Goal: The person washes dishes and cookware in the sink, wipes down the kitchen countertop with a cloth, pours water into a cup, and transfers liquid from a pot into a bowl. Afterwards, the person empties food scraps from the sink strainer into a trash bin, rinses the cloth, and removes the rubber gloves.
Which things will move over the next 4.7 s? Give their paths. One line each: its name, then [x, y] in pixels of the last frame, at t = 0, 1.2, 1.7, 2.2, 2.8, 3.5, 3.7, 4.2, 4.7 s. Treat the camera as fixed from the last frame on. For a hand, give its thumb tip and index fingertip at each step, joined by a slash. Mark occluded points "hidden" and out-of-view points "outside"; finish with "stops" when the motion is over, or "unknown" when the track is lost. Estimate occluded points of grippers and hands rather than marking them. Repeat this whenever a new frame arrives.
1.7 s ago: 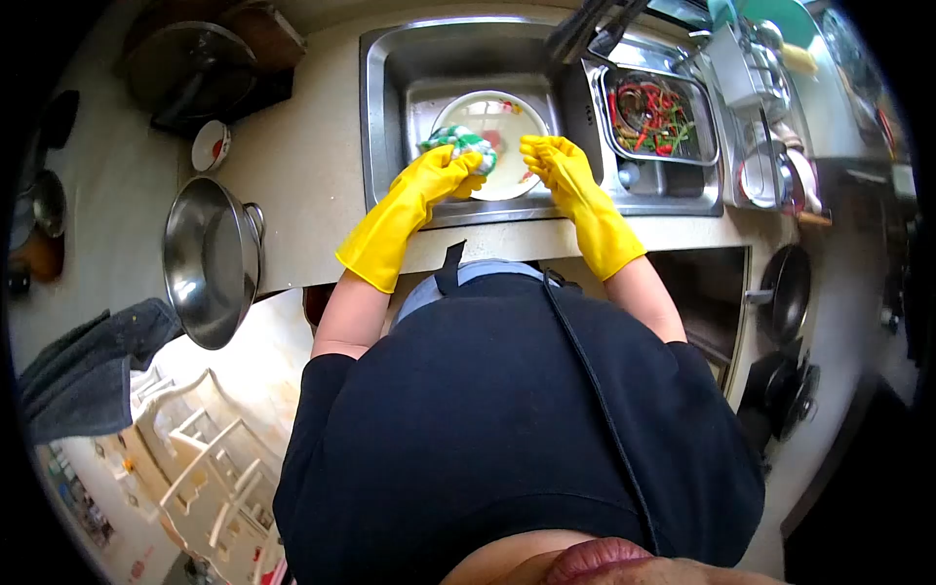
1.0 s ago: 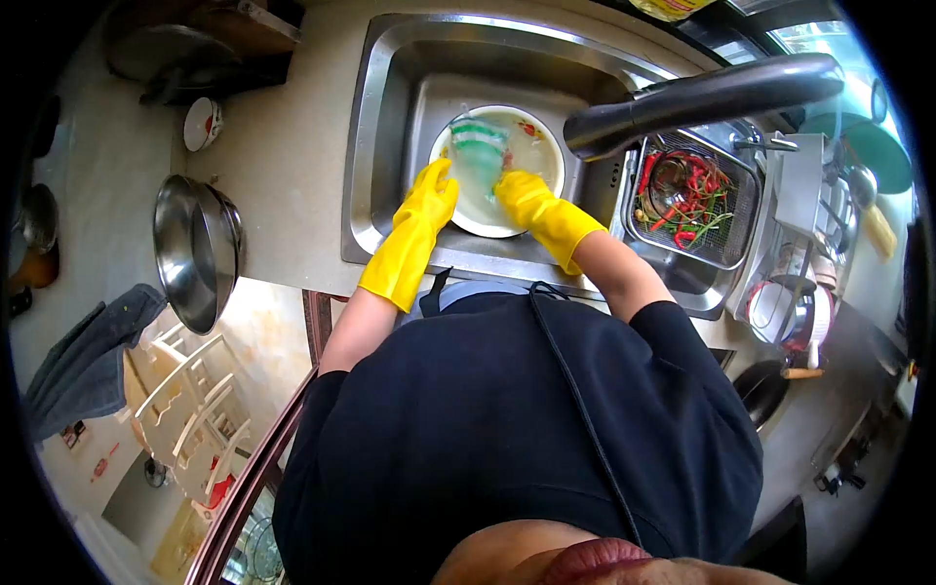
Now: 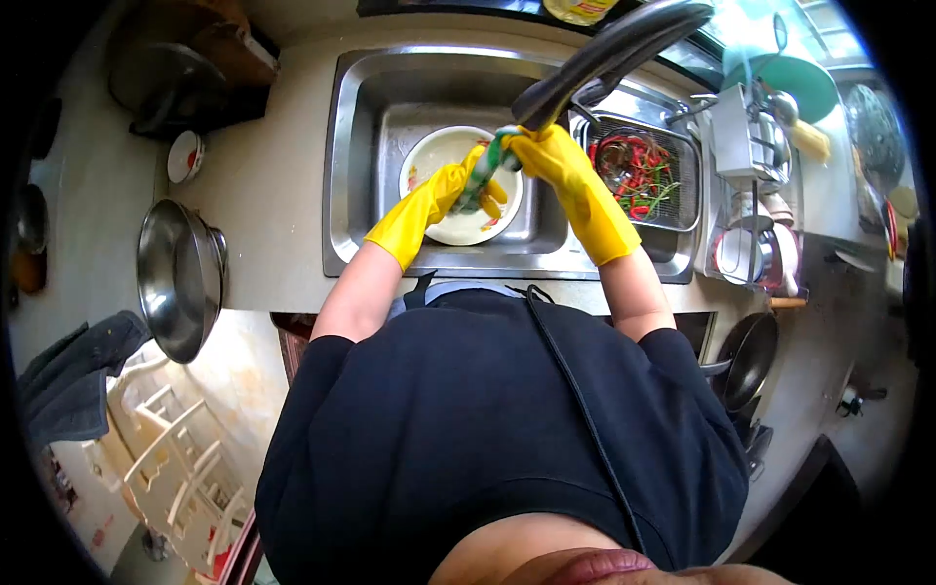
green and white striped dishcloth: [486, 170] [487, 163] hidden hidden [480, 146] [492, 186] [505, 205] [536, 192] [599, 230]
left hand: [484, 160]/[501, 181] [491, 102]/[534, 134] [518, 156]/[518, 161] [511, 154]/[510, 140] [492, 141]/[474, 128] [498, 201]/[526, 179] [464, 153]/[501, 128] [499, 165]/[548, 130] [587, 220]/[601, 149]
right hand: [506, 139]/[505, 149] [496, 147]/[496, 129] [499, 143]/[493, 109] [495, 131]/[495, 121] [535, 107]/[519, 113] [493, 209]/[478, 171] [586, 178]/[560, 172] [564, 166]/[552, 159] [613, 153]/[605, 152]

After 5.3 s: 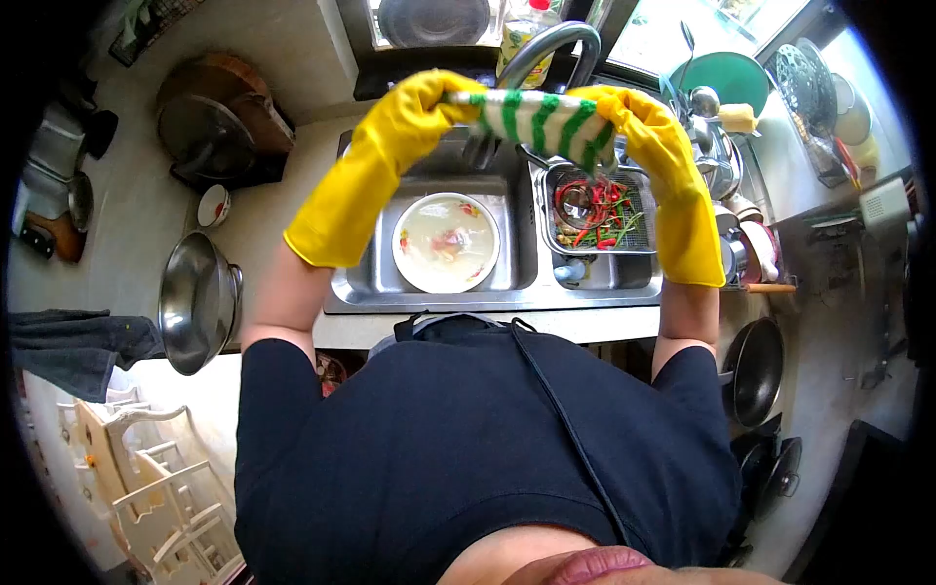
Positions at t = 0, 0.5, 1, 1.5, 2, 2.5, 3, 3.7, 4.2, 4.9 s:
green and white striped dishcloth: [538, 123] [581, 51] [570, 52] stops
large steel basin: [196, 303] [196, 303] [196, 303] [208, 302] [202, 310] [189, 315] [168, 341] [224, 304] [253, 268] [271, 233]
small steel pot with two handles: [235, 285] [235, 285] [235, 285] [235, 285] [235, 285] [249, 294] [225, 279] [303, 199] [270, 255] [254, 234]
left hand: [471, 111]/[481, 94] outside [303, 236]/[327, 231] [233, 354]/[245, 341] [223, 370]/[217, 372] [198, 386]/[199, 375] [173, 410]/[183, 407] [224, 362]/[217, 347] [238, 311]/[259, 310] [254, 288]/[263, 285]
right hand: [606, 97]/[589, 99] [633, 67]/[619, 66] [530, 251]/[520, 259] [358, 273]/[359, 286] [278, 269]/[278, 271] [230, 283]/[245, 280] [254, 253]/[265, 257] [357, 194]/[363, 198] [312, 229]/[327, 225] [290, 254]/[276, 229]

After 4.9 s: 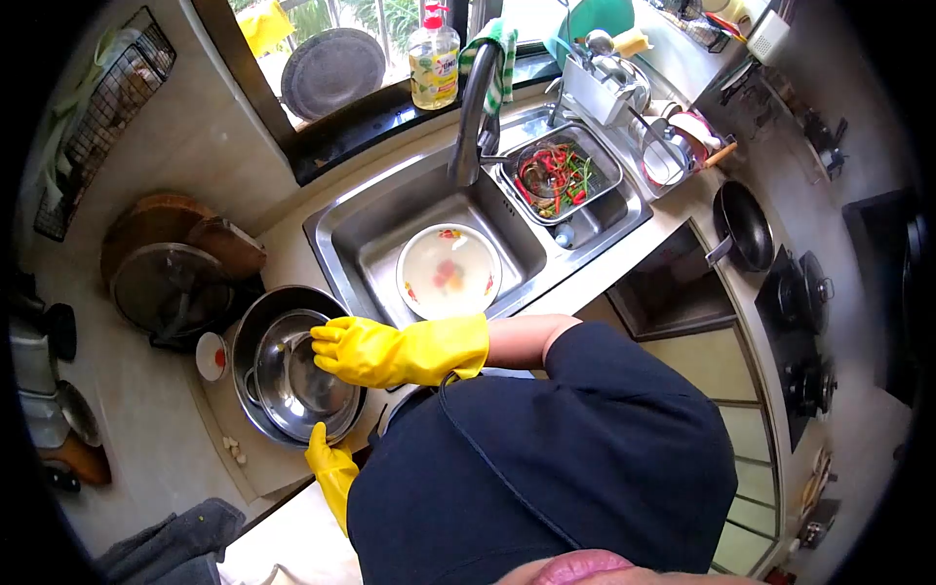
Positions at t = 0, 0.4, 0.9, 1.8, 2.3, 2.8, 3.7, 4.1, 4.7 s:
large steel basin: [297, 366] [303, 334] [502, 242] [608, 203] [741, 117] [700, 42] [657, 20] [655, 20] [660, 13]
small steel pot with two handles: [307, 374] [309, 348] [386, 316] [591, 232] [716, 128] [682, 47] [646, 25] [649, 29] [661, 23]
left hand: [315, 424]/[318, 417] [309, 407]/[304, 401] [431, 294]/[430, 256] [446, 324]/[425, 297] [455, 306]/[438, 283] [453, 300]/[431, 290] [439, 306]/[423, 301] [660, 62]/[673, 33] outside
right hand: [350, 373]/[322, 357] [416, 295]/[402, 271] [479, 305]/[461, 277] [623, 238]/[598, 224] [787, 175]/[775, 151] [724, 58]/[716, 46] [678, 11]/[665, 1] [675, 9]/outside [680, 23]/[670, 7]

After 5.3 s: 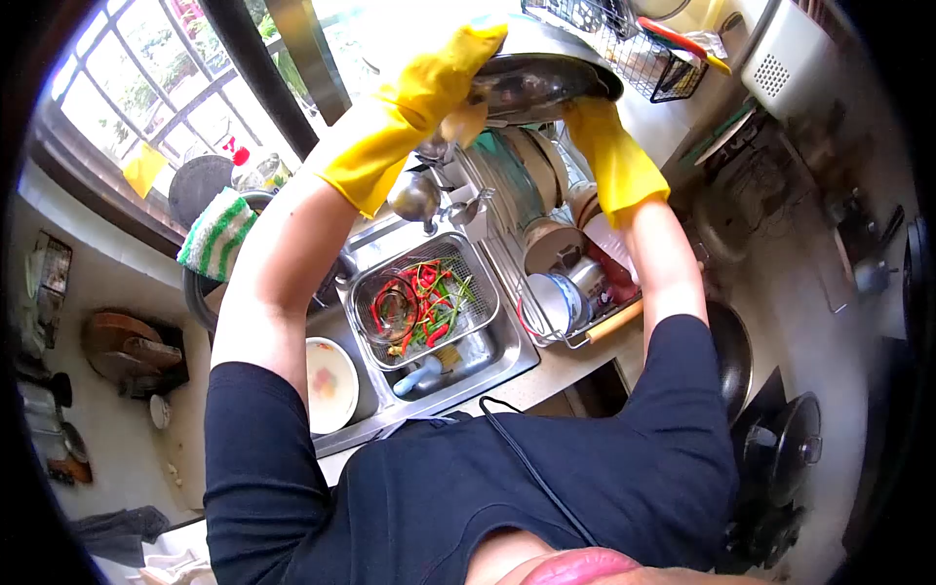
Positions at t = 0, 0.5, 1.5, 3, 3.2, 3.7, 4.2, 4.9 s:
large steel basin: [529, 61] [511, 44] [516, 46] [509, 51] [506, 52] [504, 66] [495, 80] [495, 80]
small steel pot with two handles: [524, 86] [495, 68] [528, 75] [508, 72] [503, 72] [495, 85] hidden hidden
left hand: [466, 51]/[496, 20] [453, 44]/[492, 12] [496, 73]/[545, 44] [511, 49]/[540, 31] [507, 44]/[533, 27] [481, 54]/[483, 37] [316, 440]/[312, 424] [198, 418]/[192, 407]
right hand: [549, 108]/[543, 89] [524, 69]/[528, 63] [526, 77]/[524, 69] [501, 76]/[501, 70] [502, 67]/[506, 61] [481, 94]/[484, 86] [561, 150]/[557, 126] [343, 407]/[344, 394]

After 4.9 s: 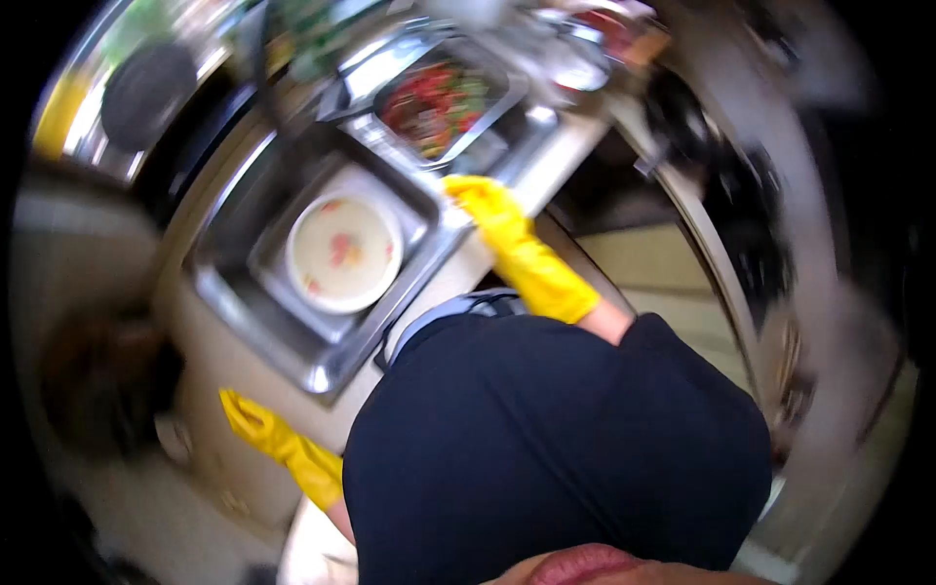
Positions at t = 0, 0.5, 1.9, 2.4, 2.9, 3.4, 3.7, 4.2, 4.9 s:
black frying pan with steel handle: [677, 117] [677, 117] [678, 107] [688, 135] [688, 144] [699, 132] [702, 148] [715, 186] [707, 145]
gray wiping cloth: hidden hidden [687, 61] [687, 61] [669, 69] [656, 56] [646, 99] [688, 94] [644, 87]
left hand: [242, 387]/[225, 380] [393, 251]/[387, 229] [557, 176]/[553, 166] [627, 114]/[635, 103] [677, 78]/[681, 65] [655, 69]/[653, 59] [645, 128]/[638, 105] [698, 111]/[705, 106] [646, 103]/[639, 93]
right hand: [463, 195]/[454, 183] [533, 206]/[518, 203] [666, 117]/[653, 115] [701, 180]/[687, 179] [706, 197]/[696, 199] [721, 180]/[718, 182] [716, 199]/[719, 204] [716, 241]/[715, 242] [716, 192]/[701, 189]

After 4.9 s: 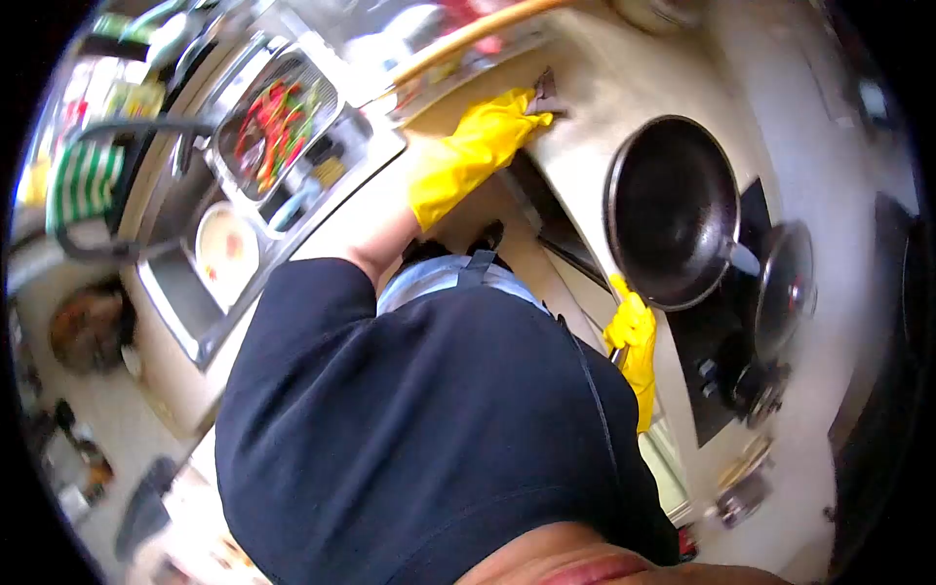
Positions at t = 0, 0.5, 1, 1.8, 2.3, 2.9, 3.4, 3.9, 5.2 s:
black frying pan with steel handle: [673, 212] [673, 171] [687, 184] stops
gray wiping cloth: [538, 99] [315, 254] [234, 351] [202, 425] [167, 402] [170, 379] [128, 280] [159, 185] [122, 256]
left hand: [545, 127]/[545, 106] [338, 270]/[336, 253] [263, 347]/[241, 334] [180, 423]/[178, 436] [175, 375]/[166, 385] [195, 374]/[178, 360] [133, 254]/[125, 262] [170, 165]/[165, 161] [143, 250]/[137, 236]
right hand: [635, 302]/[618, 284] [634, 245]/[610, 226] [440, 228]/[402, 239] [250, 290]/[255, 290] [229, 341]/[225, 332] [224, 333]/[220, 324] [226, 334]/[224, 320] [221, 317]/[218, 302] [219, 313]/[215, 303]

